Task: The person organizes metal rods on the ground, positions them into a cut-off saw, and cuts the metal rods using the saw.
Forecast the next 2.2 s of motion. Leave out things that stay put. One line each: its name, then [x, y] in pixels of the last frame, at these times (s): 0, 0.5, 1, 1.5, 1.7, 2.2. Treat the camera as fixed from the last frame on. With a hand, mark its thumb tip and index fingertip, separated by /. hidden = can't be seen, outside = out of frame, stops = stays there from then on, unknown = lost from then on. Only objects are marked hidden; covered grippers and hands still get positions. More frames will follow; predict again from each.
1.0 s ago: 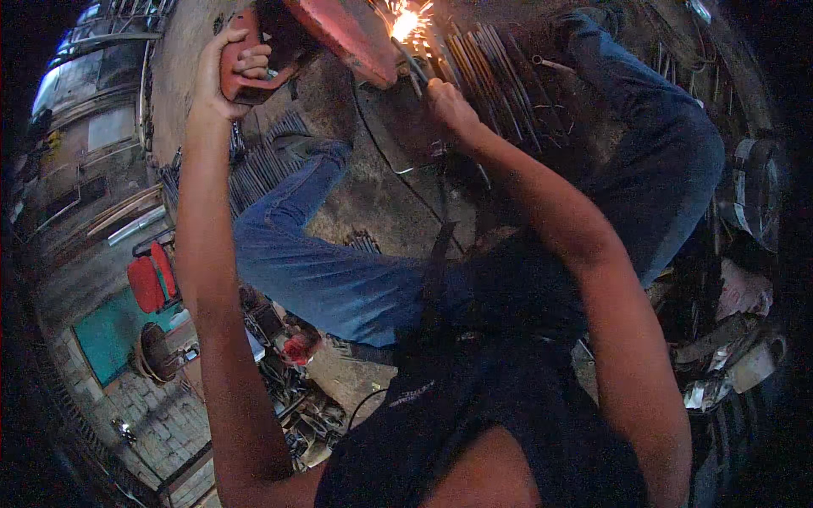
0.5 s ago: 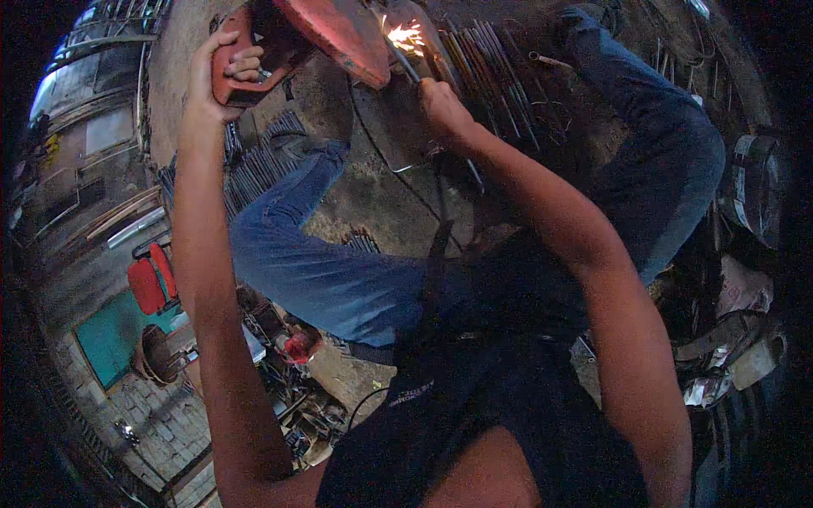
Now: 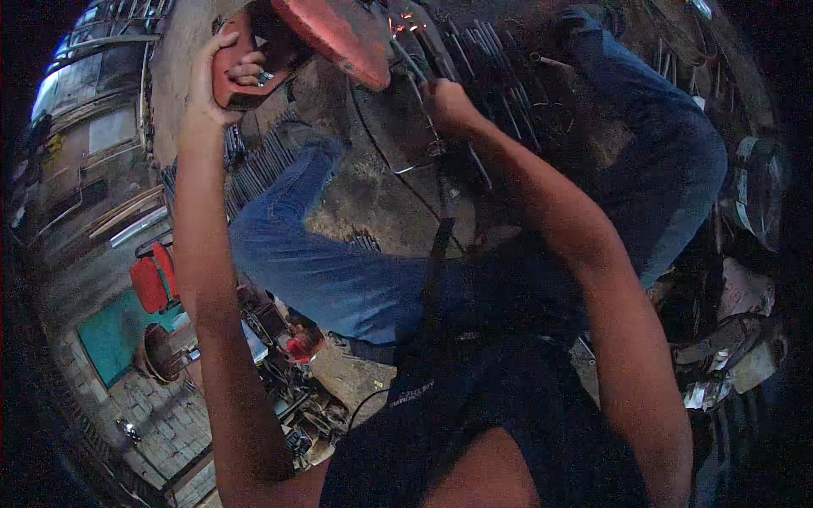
thin metal rod: [445, 112] [463, 95] hidden hidden hidden hidden
thin metal rod: hidden hidden [458, 96] [458, 96] [455, 99] [441, 104]
left hand: [236, 35]/[248, 49] [234, 30]/[258, 34] [227, 40]/[251, 43] stops
right hand: [426, 94]/[430, 97] [449, 78]/[438, 90] [455, 84]/[444, 95] [450, 79]/[440, 91] [444, 80]/[438, 98] [422, 80]/[431, 102]

